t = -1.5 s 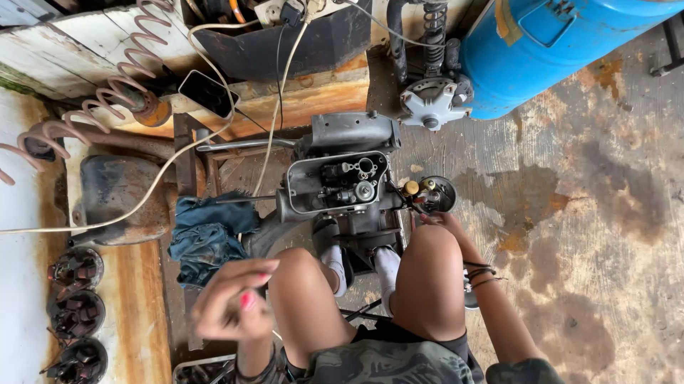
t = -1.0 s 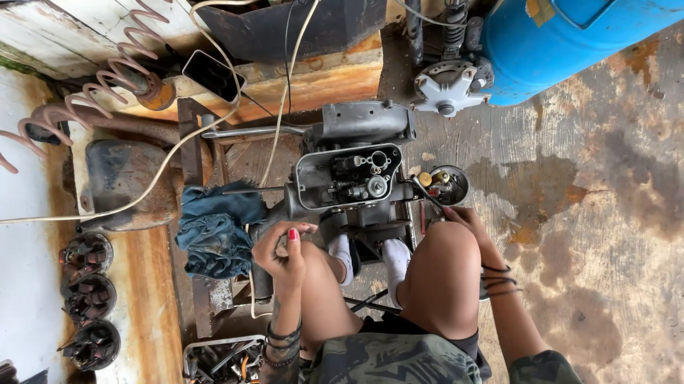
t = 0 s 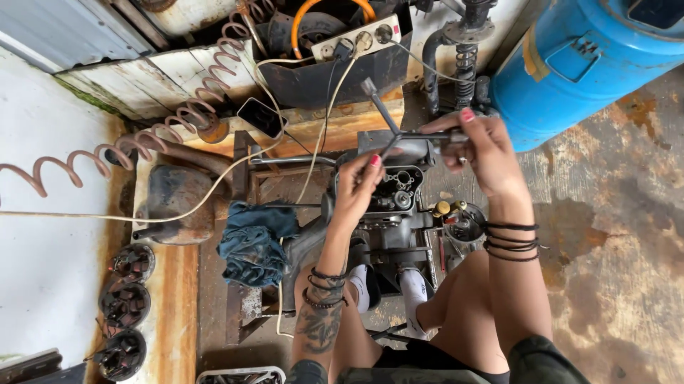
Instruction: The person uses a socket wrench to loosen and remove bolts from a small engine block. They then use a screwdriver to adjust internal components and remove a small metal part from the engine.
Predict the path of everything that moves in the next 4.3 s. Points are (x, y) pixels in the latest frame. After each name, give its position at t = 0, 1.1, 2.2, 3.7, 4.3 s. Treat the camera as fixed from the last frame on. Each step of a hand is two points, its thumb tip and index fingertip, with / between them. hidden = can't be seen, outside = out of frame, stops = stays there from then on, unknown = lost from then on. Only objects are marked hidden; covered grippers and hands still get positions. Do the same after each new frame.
Y-shaped metal socket wrench: (399, 135) (417, 174) (404, 175) (402, 180) (398, 168)
left hand: (378, 161)/(394, 150) (384, 174)/(386, 159) (381, 152)/(381, 134) (392, 136)/(398, 130) (382, 145)/(385, 137)
right hand: (464, 111)/(427, 124) (427, 172)/(428, 171) (410, 173)/(413, 173) (406, 187)/(412, 189) (406, 176)/(411, 176)

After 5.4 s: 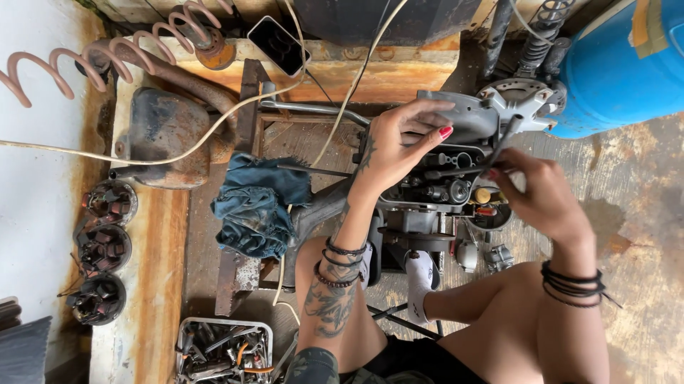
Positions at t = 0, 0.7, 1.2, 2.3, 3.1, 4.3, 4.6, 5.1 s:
Y-shaped metal socket wrench: (486, 167) (502, 168) (494, 165) (472, 171) (473, 167) (475, 169) (449, 163) (462, 164)
left hand: (449, 134)/(453, 109) (467, 127)/(472, 145) (464, 133)/(468, 151) (456, 128)/(463, 140) (453, 129)/(467, 139) (365, 121)/(400, 123) (371, 116)/(403, 119) (375, 105)/(387, 87)
right hand: (494, 175)/(489, 166) (517, 152)/(507, 156) (541, 151)/(522, 155) (507, 166)/(491, 169) (527, 140)/(517, 130) (460, 104)/(442, 121) (443, 107)/(425, 123) (437, 159)/(416, 156)

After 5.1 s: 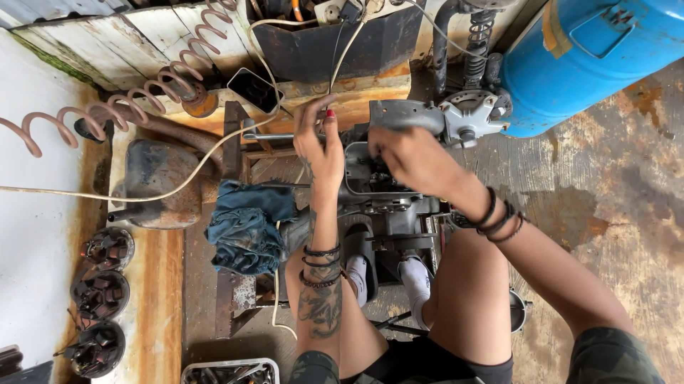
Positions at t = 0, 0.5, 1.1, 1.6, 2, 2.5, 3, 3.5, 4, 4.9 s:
Y-shaped metal socket wrench: (411, 155) (423, 155) (428, 159) (418, 161) (424, 152) (404, 146) (423, 159) (425, 150) (427, 152) (417, 153)
left hand: (325, 111)/(333, 96) (358, 123)/(352, 108) (371, 127)/(367, 118) (371, 142)/(363, 126) (373, 142)/(361, 125) (373, 146)/(359, 125) (375, 146)/(362, 125) (374, 151)/(363, 129) stops
right hand: (383, 148)/(367, 148) (461, 142)/(464, 139) (411, 124)/(407, 102) (437, 189)/(434, 191) (464, 125)/(465, 120) (392, 132)/(386, 124) (467, 175)/(462, 180) (434, 106)/(442, 100) (390, 170)/(388, 163) (410, 115)/(398, 94)

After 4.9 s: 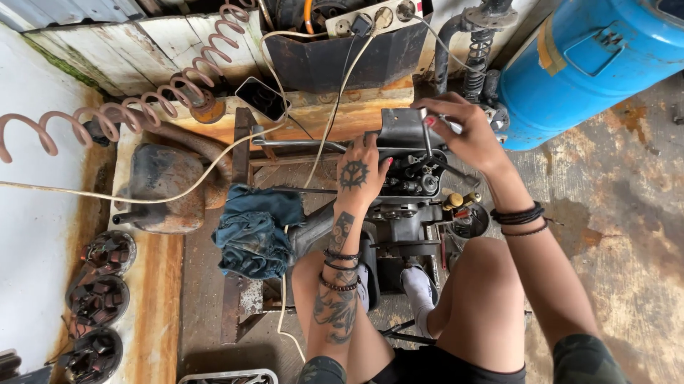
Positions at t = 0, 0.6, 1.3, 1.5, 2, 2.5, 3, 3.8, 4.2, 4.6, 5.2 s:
right hand: (424, 120)/(414, 100) (454, 198)/(452, 184) (423, 123)/(415, 95) (406, 151)/(388, 125) (474, 175)/(463, 168) (444, 120)/(441, 106) (429, 184)/(424, 168) (497, 142)/(502, 156) (431, 133)/(418, 131) (422, 199)/(396, 188) (471, 144)/(469, 113)

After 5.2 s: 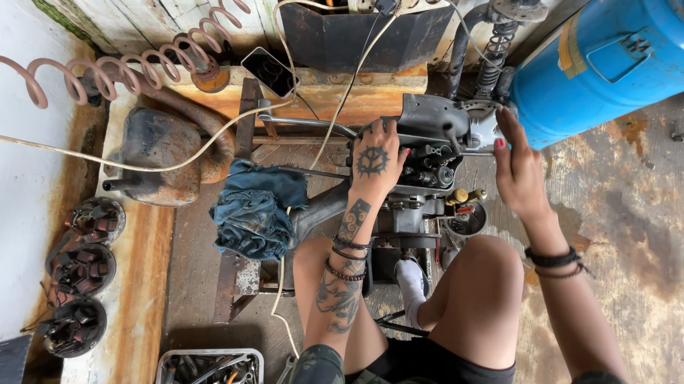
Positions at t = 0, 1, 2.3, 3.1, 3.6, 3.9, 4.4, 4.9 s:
right hand: (502, 140)/(504, 108) (444, 115)/(436, 62) (494, 150)/(490, 126) (444, 144)/(450, 124) (510, 168)/(499, 169) (494, 128)/(499, 135) (432, 177)/(430, 161) (467, 175)/(465, 181)

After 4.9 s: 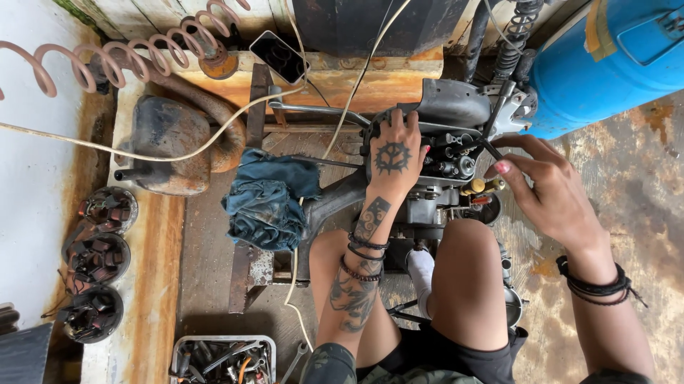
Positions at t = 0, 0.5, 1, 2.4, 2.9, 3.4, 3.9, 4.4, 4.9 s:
Y-shaped metal socket wrench: (484, 141) (485, 135) (482, 132) (479, 137) (476, 122) (377, 82) (373, 83) (371, 83) (368, 85)
left hand: (426, 144)/(409, 120) (450, 147)/(457, 115) (477, 141)/(477, 129) (469, 148)/(477, 120) (481, 131)/(467, 125) (398, 84)/(394, 85) (394, 85)/(390, 85) (389, 84)/(389, 86) (386, 85)/(385, 88)
right hand: (497, 165)/(493, 171) (515, 137)/(512, 113) (489, 96)/(499, 64) (557, 102)/(538, 89) (535, 107)/(531, 96) (464, 147)/(464, 145) (446, 148)/(455, 150) (442, 155)/(450, 157) (441, 152)/(450, 155)

